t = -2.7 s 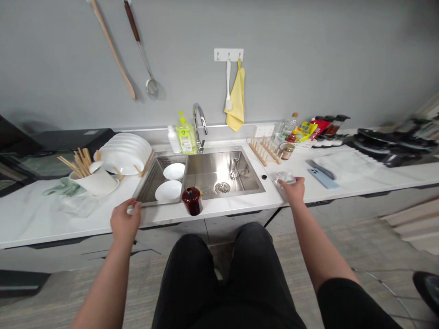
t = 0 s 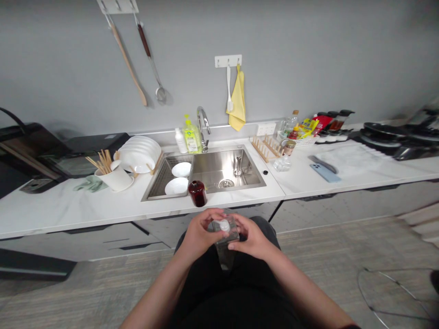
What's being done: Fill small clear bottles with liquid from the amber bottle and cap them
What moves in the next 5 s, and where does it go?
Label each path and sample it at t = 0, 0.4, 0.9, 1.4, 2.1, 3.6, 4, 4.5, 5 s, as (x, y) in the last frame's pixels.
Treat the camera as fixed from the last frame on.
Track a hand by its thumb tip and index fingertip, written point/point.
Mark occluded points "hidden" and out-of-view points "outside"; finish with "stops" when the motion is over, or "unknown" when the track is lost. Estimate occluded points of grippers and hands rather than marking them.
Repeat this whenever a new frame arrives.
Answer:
small clear square bottle: (226, 230) (226, 229) (223, 231) (223, 229) (228, 224) (228, 215) (229, 212) (238, 211) (239, 206)
white pump cap with tube: (224, 225) (224, 223) (216, 226) (218, 221) (208, 214) hidden hidden hidden hidden
left hand: (230, 233)/(224, 214) (225, 230)/(220, 205) (227, 236)/(220, 200) (221, 228)/(218, 201) (209, 216)/(207, 207) (130, 196)/(126, 201) (132, 196)/(124, 201) (128, 195)/(118, 197) (208, 199)/(194, 183)
right hand: (227, 250)/(224, 219) (227, 248)/(224, 218) (222, 249)/(220, 218) (222, 244)/(221, 217) (225, 234)/(227, 211) (228, 225)/(229, 204) (228, 221)/(230, 203) (237, 220)/(241, 203) (238, 215)/(243, 201)

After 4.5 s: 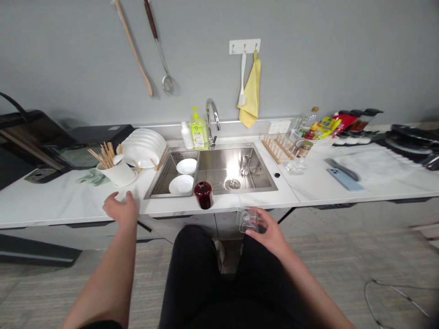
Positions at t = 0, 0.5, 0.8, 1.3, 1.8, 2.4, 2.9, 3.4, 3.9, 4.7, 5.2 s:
amber bottle: (204, 196) (205, 194) (203, 187) (208, 151) (211, 157) stops
small clear square bottle: (248, 220) (250, 214) (248, 199) (226, 158) (226, 161) stops
left hand: (129, 193)/(119, 194) (215, 203)/(200, 184) (212, 194)/(202, 181) (214, 158)/(208, 145) (214, 164)/(211, 151) (211, 163)/(213, 150) (209, 163)/(214, 151) stops
right hand: (247, 230)/(251, 210) (248, 225)/(253, 208) (245, 208)/(250, 191) (227, 164)/(228, 155) (226, 165)/(226, 159) (225, 166)/(225, 160) stops

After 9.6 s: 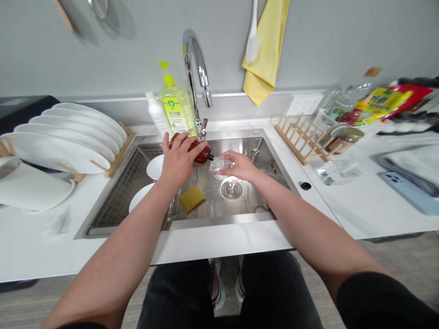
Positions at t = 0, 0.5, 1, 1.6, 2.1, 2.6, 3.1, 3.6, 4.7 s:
amber bottle: (196, 151) (195, 150) (196, 149) (195, 146) (195, 142) (192, 136) (194, 130) (198, 124) (205, 115)
left hand: (192, 157)/(208, 144) (192, 156)/(207, 144) (192, 155)/(207, 144) (193, 153)/(208, 143) (191, 152)/(210, 142) (193, 147)/(212, 139) (196, 144)/(218, 137) (203, 142)/(222, 136) (211, 143)/(230, 143)

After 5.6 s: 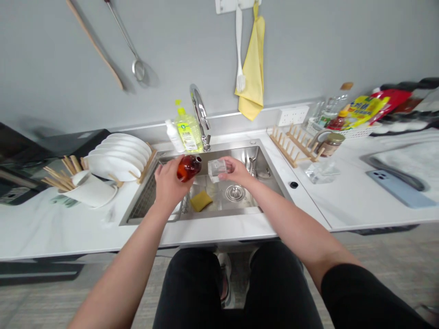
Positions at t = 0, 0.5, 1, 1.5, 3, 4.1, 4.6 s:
amber bottle: (189, 168) (83, 234) (50, 231) (54, 232) stops
small clear square bottle: (218, 169) (223, 184) (233, 217) (234, 219) (236, 224) stops
white pump cap with tube: (108, 218) (108, 218) (108, 218) (109, 211) (236, 212) (236, 211) (234, 214)
left hand: (192, 177)/(186, 156) (101, 232)/(82, 229) (71, 229)/(36, 230) (115, 217)/(103, 215) (234, 223)/(234, 222) (238, 224)/(237, 215) (232, 224)/(241, 220)
right hand: (218, 177)/(219, 162) (221, 192)/(225, 174) (233, 231)/(238, 206) (235, 234)/(238, 208) (236, 238)/(236, 210) stops

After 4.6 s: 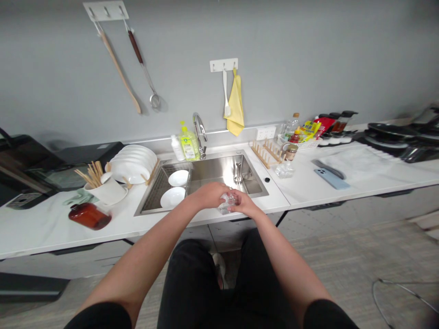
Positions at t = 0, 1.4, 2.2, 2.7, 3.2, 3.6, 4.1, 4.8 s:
amber bottle: (90, 217) (90, 217) (90, 217) (90, 217) (144, 228) (206, 242) (213, 256) (215, 251)
black bottle cap: (267, 179) (267, 179) (265, 187) (264, 192) (256, 201) (217, 227) (212, 253) (211, 241)
small clear square bottle: (227, 204) (295, 185) (293, 182) stops
left hand: (224, 200)/(230, 198) (193, 202)/(193, 199) (191, 203)/(192, 200) (153, 205)/(147, 202) unknown
right hand: (227, 211)/(227, 196) (287, 184)/(303, 182) (262, 181)/(265, 176) (260, 193)/(263, 189) (252, 204)/(257, 197) (218, 232)/(219, 223) (216, 258)/(218, 247) (219, 251)/(212, 235)

